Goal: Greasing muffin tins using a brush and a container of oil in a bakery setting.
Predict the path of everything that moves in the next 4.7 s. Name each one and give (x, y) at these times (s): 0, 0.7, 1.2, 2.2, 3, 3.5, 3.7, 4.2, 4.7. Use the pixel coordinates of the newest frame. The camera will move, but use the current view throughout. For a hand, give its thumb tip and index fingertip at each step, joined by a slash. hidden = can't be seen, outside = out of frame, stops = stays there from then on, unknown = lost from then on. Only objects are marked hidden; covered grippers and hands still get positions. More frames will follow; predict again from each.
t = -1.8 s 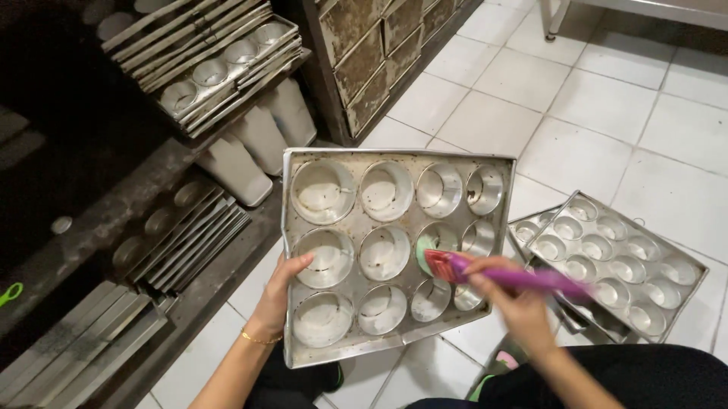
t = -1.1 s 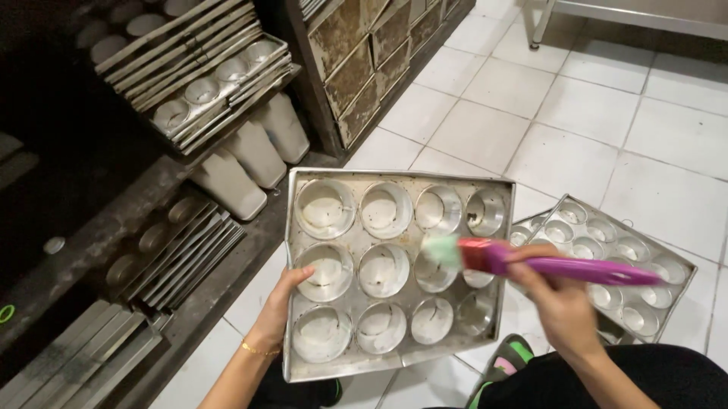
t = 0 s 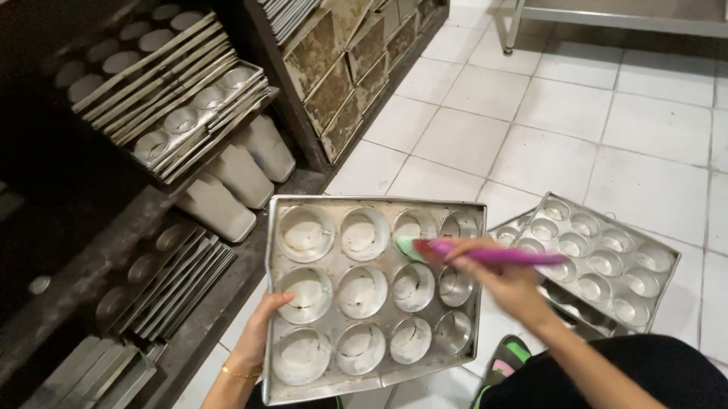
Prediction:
purple-handled pastry brush: (478, 253) (480, 266) (550, 241) (494, 246) (544, 285) (482, 313) (463, 303) (693, 209) outside
rimmed muffin tin with round cups: (375, 292) (360, 293) (351, 275) (348, 258) (347, 234) (339, 244) (347, 244) (428, 181) (604, 203)
left hand: (286, 297)/(303, 292) (271, 301)/(284, 294) (261, 284)/(286, 284) (281, 282)/(280, 260) (251, 255)/(279, 245) (241, 265)/(271, 255) (249, 264)/(278, 258) (347, 188)/(373, 189) (529, 212)/(546, 218)
right hand: (461, 259)/(453, 253) (471, 254)/(462, 245) (512, 250)/(507, 242) (474, 265)/(468, 259) (520, 281)/(513, 271) (473, 315)/(460, 288) (462, 312)/(452, 299) (670, 205)/(657, 206) outside/(710, 285)

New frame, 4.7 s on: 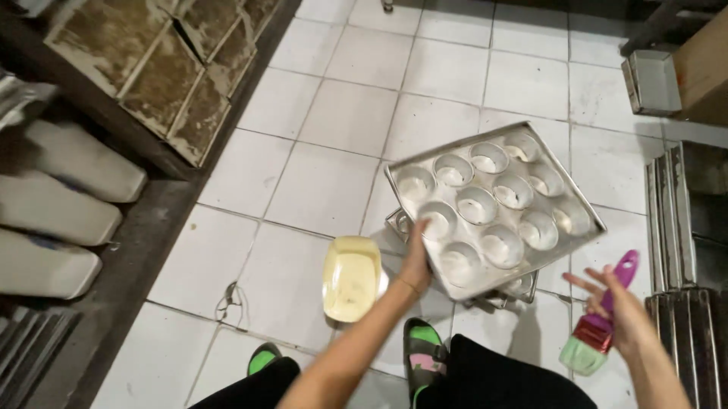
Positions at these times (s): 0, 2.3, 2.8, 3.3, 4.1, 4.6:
purple-handled pastry brush: (605, 312) hidden hidden (31, 356) outside (254, 320)
rimmed muffin tin with round cups: (495, 207) hidden hidden hidden hidden (332, 290)
left hand: (426, 223)/(443, 224) outside outside outside outside outside

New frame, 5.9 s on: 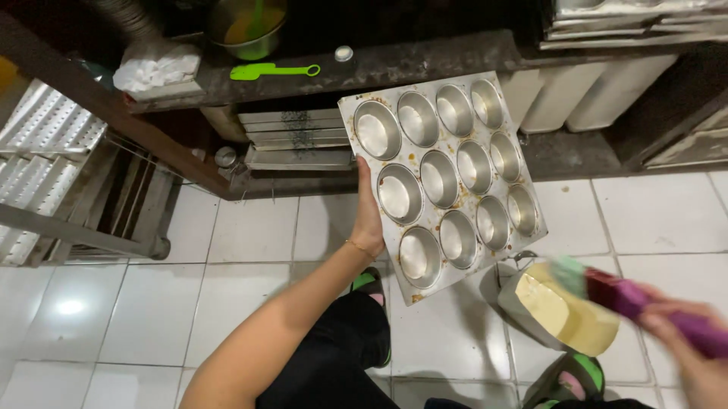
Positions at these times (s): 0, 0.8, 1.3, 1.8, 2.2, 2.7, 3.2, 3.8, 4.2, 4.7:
purple-handled pastry brush: (631, 301) (474, 332) (548, 298) (573, 313) (509, 282) (546, 260) (537, 277) (543, 242) (497, 243) (582, 224)
flat muffin tin with oval cups: (449, 176) (468, 163) (469, 167) (474, 180) (479, 185) (486, 180) (500, 194) (518, 234) (500, 224) (509, 242)
left hand: (357, 163)/(384, 153) (376, 174)/(380, 161) (358, 171)/(400, 159) (368, 183)/(386, 169) (387, 203)/(389, 186) (391, 204)/(403, 190) (387, 194)/(413, 180) (424, 223)/(433, 210) (427, 220)/(435, 206) (410, 213)/(426, 206)
right hand: (629, 317)/(625, 313) (463, 322)/(461, 314) (531, 295)/(529, 287) (521, 313)/(522, 304) (481, 277)/(479, 264) (521, 270)/(520, 260) (531, 266)/(530, 254) (528, 238)/(531, 222) (489, 240)/(490, 223) (577, 216)/(577, 203)

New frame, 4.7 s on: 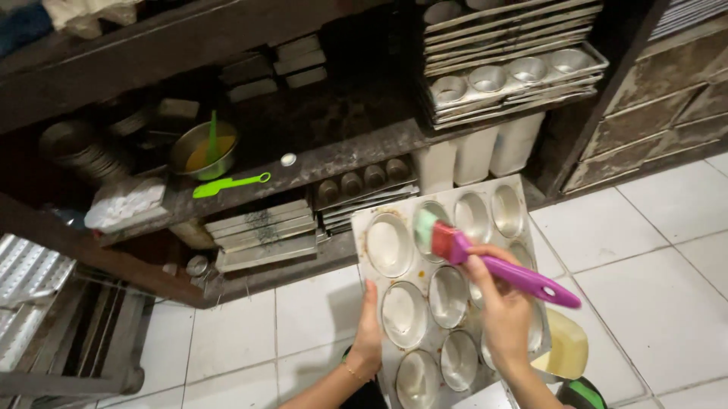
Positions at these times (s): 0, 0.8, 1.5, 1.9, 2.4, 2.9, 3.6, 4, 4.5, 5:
purple-handled pastry brush: (491, 262) (550, 259) (520, 252) (570, 236) (556, 245) (517, 287) (557, 276) (519, 278) (517, 331) (485, 336)
flat muffin tin with oval cups: (455, 290) (443, 283) (434, 289) (435, 283) (432, 280) (421, 269) (416, 265) (414, 263) (396, 247) (401, 249)
left hand: (367, 283)/(384, 274) (345, 281)/(387, 269) (350, 282)/(379, 272) (333, 275)/(366, 268) (335, 266)/(365, 255) (325, 266)/(353, 251) (313, 261)/(340, 245) (312, 259)/(337, 247) (293, 254)/(328, 236) (302, 260)/(336, 240)
right hand: (485, 257)/(484, 246) (543, 252)/(538, 243) (497, 254)/(494, 245) (574, 233)/(568, 224) (533, 247)/(531, 238) (505, 287)/(501, 278) (555, 268)/(552, 259) (508, 277)/(509, 267) (513, 329)/(509, 322) (476, 339)/(477, 327)

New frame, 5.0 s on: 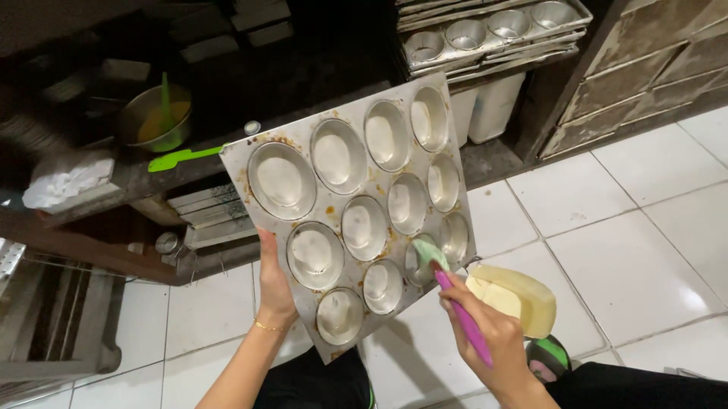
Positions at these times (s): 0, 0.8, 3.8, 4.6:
purple-handled pastry brush: (455, 299) (489, 282) (562, 261) (497, 300)
flat muffin tin with oval cups: (370, 214) (364, 216) (323, 76) (323, 76)
flat muffin tin with oval cups: hidden hidden (349, 170) (346, 218)
left hand: (260, 229)/(300, 206) (249, 223)/(289, 203) (335, 175)/(344, 176) (290, 224)/(304, 217)
right hand: (446, 303)/(447, 291) (480, 274)/(478, 266) (599, 247)/(594, 241) (496, 307)/(486, 298)

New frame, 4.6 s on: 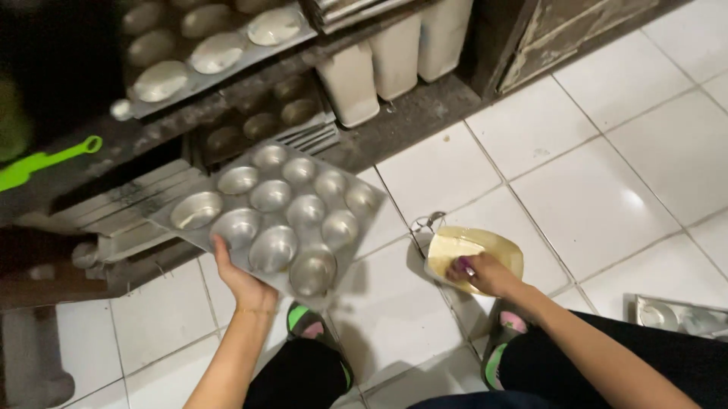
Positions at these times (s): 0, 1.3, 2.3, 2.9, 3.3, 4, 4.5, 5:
purple-handled pastry brush: (464, 268) (585, 243) (461, 331) (409, 364) (357, 389) (372, 353) (352, 366) (475, 303)
flat muffin tin with oval cups: (279, 216) (302, 212) (313, 228) (317, 226) (323, 225) (349, 223) (348, 225) (351, 232)
left hand: (207, 237)/(230, 219) (174, 236)/(237, 209) (197, 239)/(252, 215) (201, 239)/(262, 216) (212, 241)/(267, 217) (231, 246)/(288, 222) (244, 253)/(294, 225) (218, 250)/(281, 227)
right hand: (463, 276)/(453, 267) (606, 271)/(607, 266) (445, 332)/(439, 321) (407, 357)/(389, 345) (369, 403)/(343, 384) (358, 347)/(348, 340) (367, 385)/(340, 370) (452, 309)/(443, 302)

